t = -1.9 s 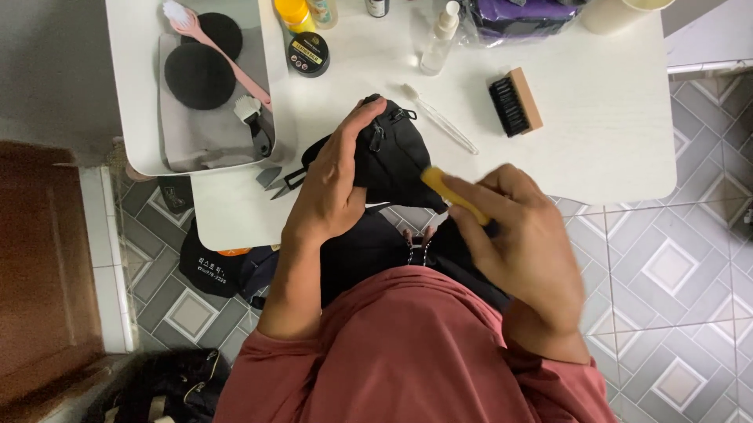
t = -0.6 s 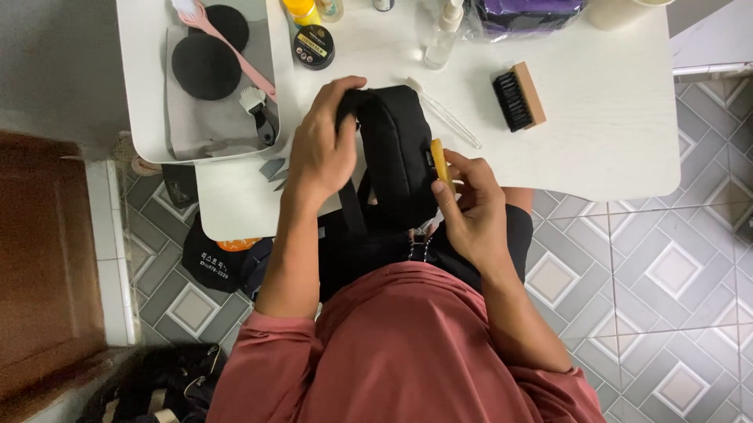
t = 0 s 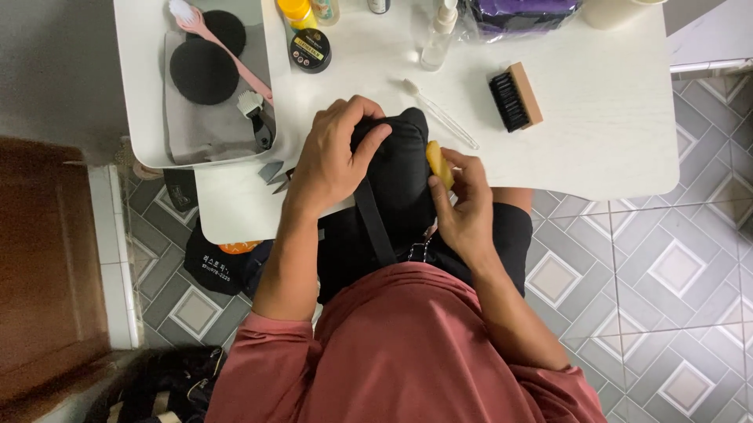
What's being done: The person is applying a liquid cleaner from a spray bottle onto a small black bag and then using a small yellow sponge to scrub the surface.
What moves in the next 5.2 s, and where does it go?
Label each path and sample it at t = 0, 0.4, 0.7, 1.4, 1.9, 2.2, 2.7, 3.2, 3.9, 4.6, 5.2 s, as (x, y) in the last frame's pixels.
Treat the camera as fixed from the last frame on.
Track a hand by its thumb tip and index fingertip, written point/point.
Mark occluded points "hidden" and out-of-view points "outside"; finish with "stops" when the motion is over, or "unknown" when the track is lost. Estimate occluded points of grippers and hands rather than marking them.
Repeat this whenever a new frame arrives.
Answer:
small black zippered bag: (395, 170) (377, 158) (381, 173) (390, 177) (388, 175) (387, 173) (386, 175) (399, 140) (385, 144) (404, 142) (409, 140)
small yellow sponge: (439, 165) (446, 154) (435, 157) (447, 169) (421, 185) (440, 184) (436, 178) (478, 103) (397, 148) (390, 178) (447, 147)
left hand: (386, 124)/(382, 125) (371, 163)/(366, 169) (393, 189)/(398, 168) (398, 197)/(402, 168) (382, 176)/(391, 177) (371, 170)/(384, 169) (362, 148)/(379, 151) (322, 162)/(337, 165) (370, 190)/(345, 142) (402, 195)/(355, 135) (400, 180)/(363, 133)
right hand: (434, 176)/(445, 147) (441, 166)/(449, 140) (439, 168)/(440, 145) (434, 186)/(444, 153) (425, 192)/(426, 178) (441, 195)/(441, 182) (435, 192)/(441, 170) (483, 120)/(493, 103) (401, 157)/(405, 164) (413, 181)/(395, 186) (459, 153)/(446, 157)

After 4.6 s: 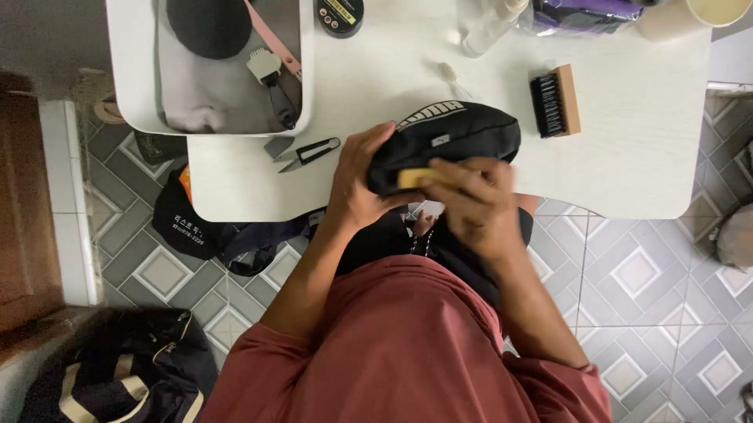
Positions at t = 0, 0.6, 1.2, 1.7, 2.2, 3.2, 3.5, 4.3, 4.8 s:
small black zippered bag: (442, 141) (449, 139) (460, 135) (461, 133) (462, 132) (460, 133) (463, 130) stops
small yellow sponge: (421, 179) (487, 153) (501, 145) (466, 161) (450, 168) (492, 133) (448, 169) (455, 161) (461, 149)
left hand: (428, 196)/(391, 126) (432, 182)/(399, 124) (437, 184)/(410, 124) (435, 186)/(409, 124) (435, 186)/(408, 121) (436, 186)/(408, 122) (433, 185)/(408, 123) stops
right hand: (446, 185)/(425, 188) (499, 161)/(484, 163) (524, 159)/(509, 157) (489, 173)/(471, 177) (471, 179)/(451, 184) (507, 148)/(489, 145) (469, 179)/(446, 177) (477, 175)/(452, 177) (484, 167)/(463, 161)

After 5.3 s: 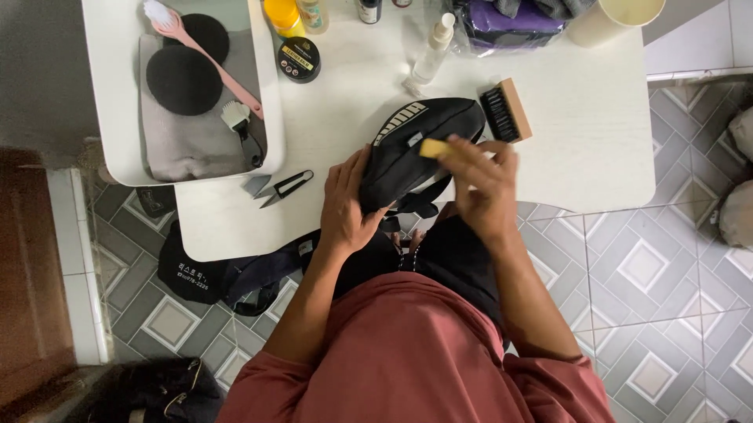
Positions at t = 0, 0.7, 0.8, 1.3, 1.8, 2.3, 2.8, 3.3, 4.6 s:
small yellow sponge: (438, 149) (427, 173) (451, 149) (476, 118) (473, 123) (446, 144) (419, 177) (421, 166) (404, 182)
right hand: (455, 160)/(438, 159) (445, 179)/(427, 188) (468, 155)/(451, 158) (494, 130)/(475, 130) (494, 142)/(470, 134) (467, 159)/(448, 160) (443, 184)/(419, 192) (440, 179)/(423, 183) (433, 193)/(408, 196)

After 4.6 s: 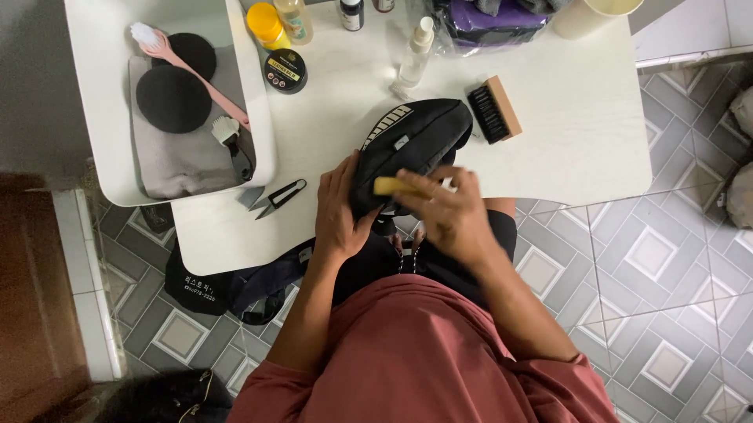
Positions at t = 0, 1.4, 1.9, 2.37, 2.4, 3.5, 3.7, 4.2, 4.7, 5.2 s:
small black zippered bag: (408, 150) (407, 150) (408, 151) (407, 149) (408, 148) (407, 152) (407, 151) (390, 152) (378, 160) (370, 160)
small yellow sponge: (394, 186) (440, 152) (416, 172) (403, 179) (403, 176) (475, 127) (474, 123) (442, 155) (386, 191) (367, 226)
left hand: (385, 200)/(356, 153) (383, 198)/(356, 155) (383, 199)/(357, 155) (382, 198)/(357, 153) (382, 198)/(357, 153) (378, 199)/(357, 157) (378, 199)/(357, 156) (366, 205)/(347, 179) (382, 226)/(338, 154) (377, 193)/(340, 135)
right hand: (423, 195)/(398, 200) (455, 168)/(437, 165) (434, 184)/(413, 184) (428, 180)/(409, 186) (423, 184)/(404, 190) (476, 138)/(478, 123) (476, 138)/(488, 112) (440, 165)/(451, 144) (401, 192)/(392, 181) (379, 220)/(367, 214)

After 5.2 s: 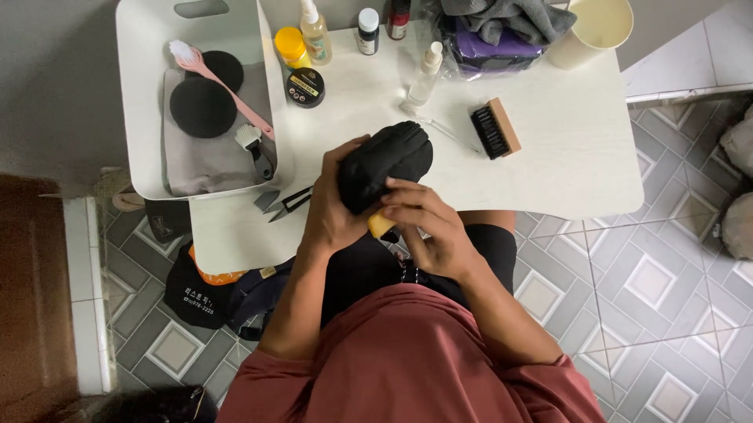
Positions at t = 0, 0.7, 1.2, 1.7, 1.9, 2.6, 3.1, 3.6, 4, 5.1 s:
small black zippered bag: (385, 166) (372, 166) (370, 177) (377, 185) (379, 190) (379, 189) (380, 187) (375, 185) stops
small yellow sponge: (381, 223) (429, 205) (380, 196) (432, 154) (444, 178) (441, 196) (434, 158) stops
clear spray bottle: (425, 75) (425, 75) (425, 75) (425, 75) (425, 75) (425, 75) (425, 75) (425, 75) (425, 75) (466, 252)
left hand: (389, 198)/(359, 143) (381, 197)/(354, 162) (380, 203)/(344, 177) (371, 213)/(357, 192) (383, 230)/(365, 203) (366, 229)/(358, 215) (368, 226)/(355, 225) (347, 219)/(344, 212) (343, 215)/(342, 207) (356, 196)/(353, 205)
right hand: (392, 219)/(381, 213) (435, 210)/(423, 194) (395, 199)/(391, 205) (432, 162)/(433, 149) (445, 187)/(447, 165) (420, 217)/(439, 185) (431, 168)/(437, 148) (462, 145)/(462, 124) (458, 138)/(464, 111) (475, 242)/(442, 200)

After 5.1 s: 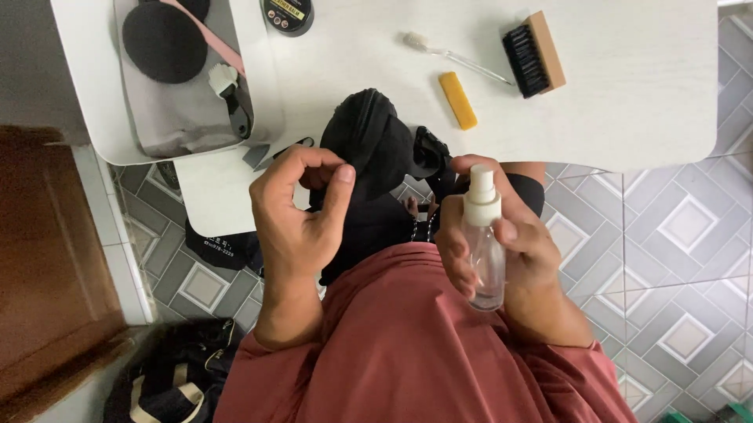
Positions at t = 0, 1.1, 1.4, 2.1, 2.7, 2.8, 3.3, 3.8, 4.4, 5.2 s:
clear spray bottle: (484, 241) (443, 196) (499, 19) (464, 9) stops
clear toothbrush: (459, 60) (459, 60) (459, 60) (459, 60) (452, 66) (463, 88) (426, 125) (416, 139) (408, 149) (407, 142)
right hand: (497, 229)/(458, 167) (418, 199)/(443, 147) (479, 15)/outside (491, 45)/(522, 5) (481, 76)/(464, 73) (468, 91)/(464, 104) (442, 132)/(438, 113) (426, 141)/(419, 138) (413, 151)/(409, 157) (411, 145)/(415, 163)

